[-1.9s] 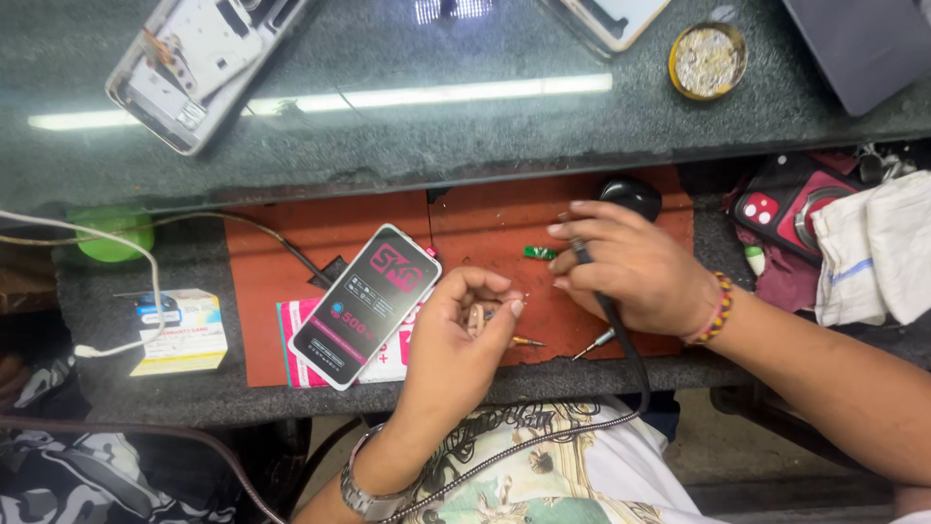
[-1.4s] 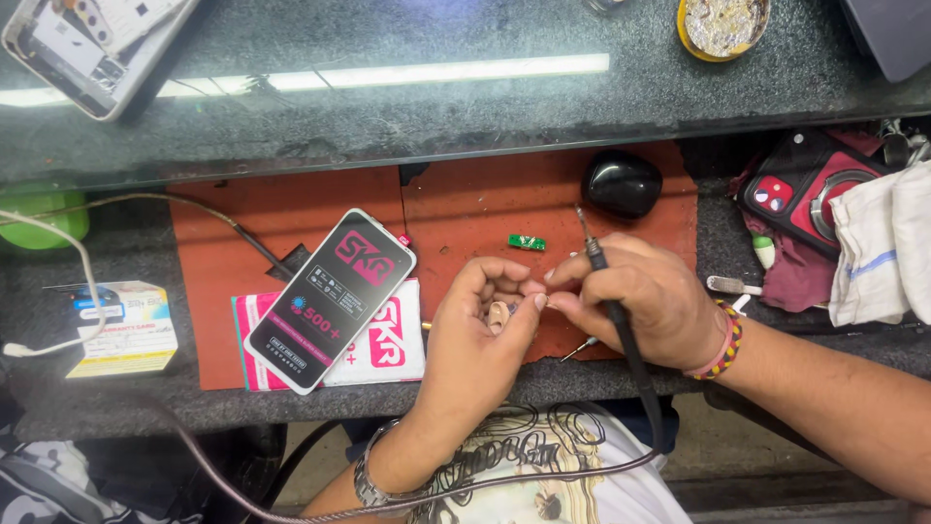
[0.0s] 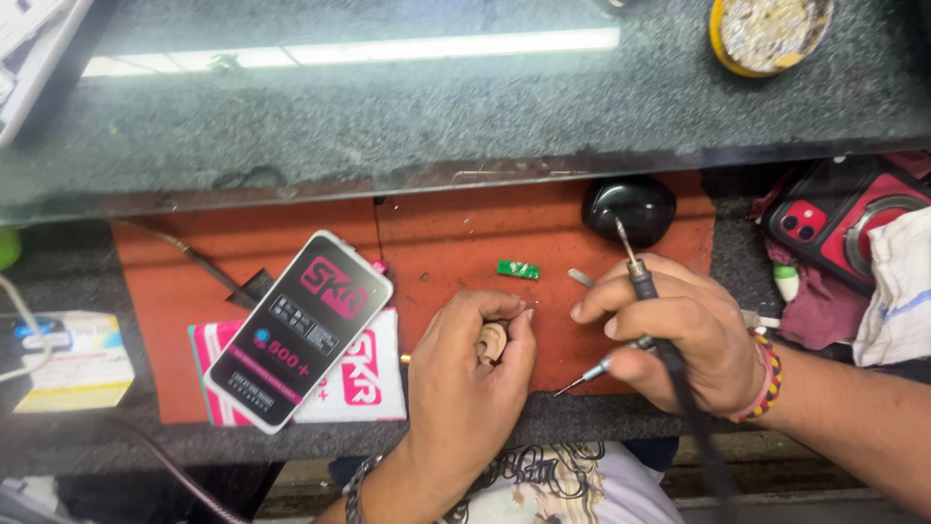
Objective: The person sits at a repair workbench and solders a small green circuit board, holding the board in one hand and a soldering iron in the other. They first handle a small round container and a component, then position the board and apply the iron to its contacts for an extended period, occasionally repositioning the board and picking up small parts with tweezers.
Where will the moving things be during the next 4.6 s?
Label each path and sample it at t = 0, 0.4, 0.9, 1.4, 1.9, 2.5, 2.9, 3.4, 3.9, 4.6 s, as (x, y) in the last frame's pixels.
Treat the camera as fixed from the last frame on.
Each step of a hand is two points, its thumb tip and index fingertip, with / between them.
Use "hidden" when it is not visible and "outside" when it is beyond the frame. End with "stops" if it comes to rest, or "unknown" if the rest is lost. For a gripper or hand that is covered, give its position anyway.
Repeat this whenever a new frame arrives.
black soldering iron: (663, 344) (679, 344) (660, 353) (634, 365) (630, 369) (629, 373) (626, 375) (616, 381) stops
beige plastic housing with battery and wires: (490, 342) (488, 332) (500, 331) (500, 327) stops
left hand: (524, 318)/(508, 306) (521, 304)/(499, 290) (529, 302)/(513, 298) (525, 296)/(510, 289) (528, 297)/(514, 292) (527, 298)/(515, 291) (526, 295)/(516, 286) (524, 293)/(515, 277) (523, 290)/(523, 259) (521, 291)/(521, 259)
right hand: (601, 366)/(617, 321) (620, 337)/(607, 316) (597, 343)/(607, 326) (587, 363)/(590, 347) (584, 362)/(584, 347) (581, 365)/(582, 348) (584, 368)/(578, 347) (593, 379)/(572, 354) stops

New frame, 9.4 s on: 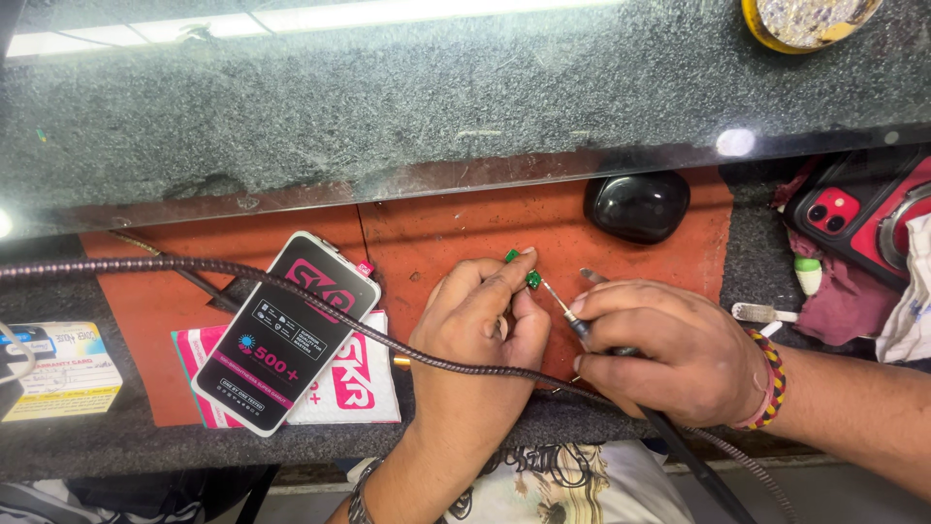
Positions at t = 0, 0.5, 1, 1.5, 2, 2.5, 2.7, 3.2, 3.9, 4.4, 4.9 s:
black soldering iron: (628, 384) (643, 377) (611, 372) (607, 383) (618, 434) (626, 405) (613, 430) (634, 399) (605, 372) (603, 374) (608, 357)
small green circuit board: (525, 269) (524, 266) (507, 245) (535, 271) (549, 315) (546, 302) (545, 307) (533, 305) (522, 288) (521, 291) (528, 295)
beige plastic housing with battery and wires: (500, 327) (494, 322) (467, 312) (514, 358) (526, 380) (523, 368) (524, 376) (498, 348) (489, 332) stops
left hand: (524, 302)/(530, 255) (520, 307)/(524, 250) (497, 301)/(488, 231) (509, 326)/(501, 224) (524, 353)/(523, 237) (520, 342)/(509, 226) (522, 348)/(515, 231) (537, 350)/(508, 229) (536, 332)/(502, 244) (532, 335)/(499, 239) (533, 333)/(497, 235)
right hand: (602, 389)/(591, 361) (592, 353)/(588, 337) (551, 346)/(557, 340) (558, 376)/(564, 368) (571, 431)/(589, 440) (575, 404)/(591, 412) (568, 419)/(581, 433) (575, 384)/(593, 392) (545, 349)/(560, 347) (549, 352)/(556, 354) (556, 332)/(567, 331)

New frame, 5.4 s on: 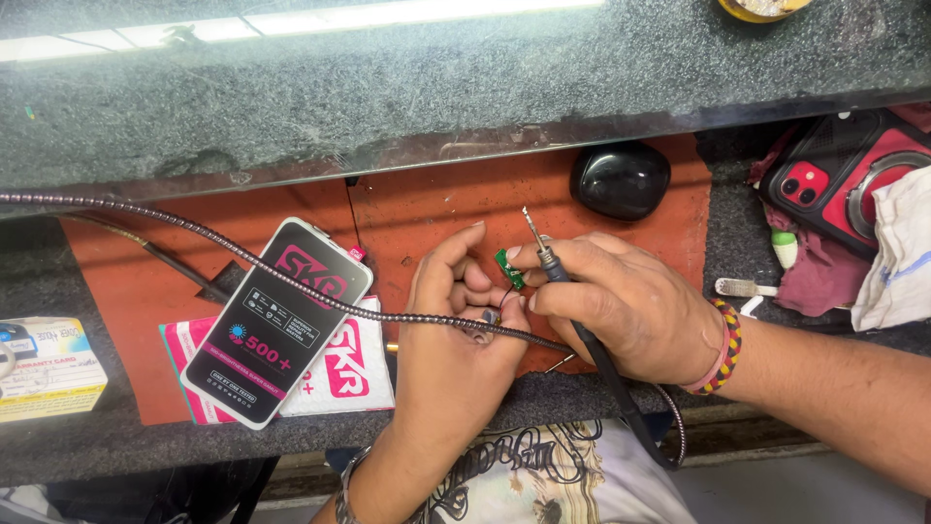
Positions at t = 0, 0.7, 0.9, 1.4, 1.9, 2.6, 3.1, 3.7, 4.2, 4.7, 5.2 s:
black soldering iron: (583, 329) (574, 337) (574, 336) (576, 335) (577, 334) (575, 332) (576, 332) (633, 364) (601, 358) (600, 359) (609, 343)
left hand: (518, 304)/(481, 231) (499, 301)/(477, 231) (501, 299)/(470, 232) (501, 299)/(471, 236) (505, 303)/(480, 229) (502, 292)/(475, 231) (500, 293)/(471, 238) (499, 293)/(491, 245) (505, 297)/(484, 242) stops
right hand: (542, 312)/(537, 289) (543, 331)/(527, 304) (539, 334)/(525, 300) (538, 335)/(526, 299) (536, 334)/(525, 299) (538, 330)/(529, 296) (542, 334)/(531, 297) (567, 376)/(571, 328) (554, 343)/(543, 314) (552, 341)/(528, 302) (562, 332)/(560, 305)

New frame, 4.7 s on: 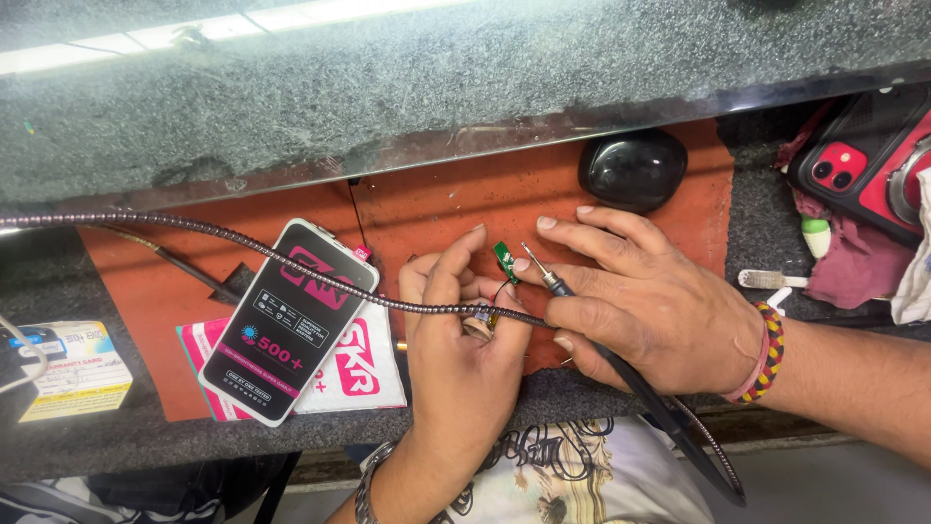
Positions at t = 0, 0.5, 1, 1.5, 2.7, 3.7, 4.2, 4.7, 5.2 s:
black soldering iron: (614, 357) (623, 340) (603, 338) (607, 332) (649, 358) (637, 364) (633, 368) stops
small green circuit board: (506, 262) (505, 264) (512, 269) (519, 255) (524, 262) (523, 251) (525, 264) stops
left hand: (511, 294)/(480, 233) (510, 298)/(493, 244) (522, 301)/(506, 249) (524, 307)/(523, 282) (521, 298)/(523, 249) (530, 312)/(530, 245) (519, 300)/(516, 231) (515, 299)/(513, 229) (525, 301)/(516, 235)
right hand: (565, 337)/(538, 299) (574, 328)/(571, 303) (538, 318)/(555, 301) (543, 312)/(561, 298) (592, 373)/(592, 312) (593, 351)/(572, 330) (592, 351)/(580, 334) (585, 354)/(572, 327) (588, 349)/(586, 327)

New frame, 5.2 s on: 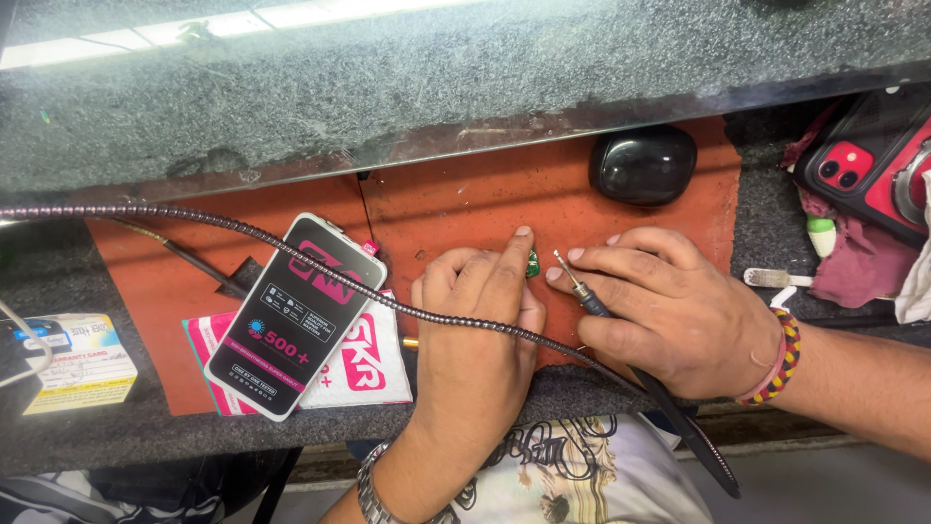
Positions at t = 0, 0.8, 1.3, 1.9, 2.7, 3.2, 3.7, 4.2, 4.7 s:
right hand: (594, 346)/(592, 324) (602, 352)/(586, 331) (605, 352)/(575, 330) (606, 352)/(574, 332) (607, 349)/(573, 326) (607, 352)/(574, 325) (604, 353)/(577, 329) (589, 342)/(582, 323) (592, 344)/(579, 320)

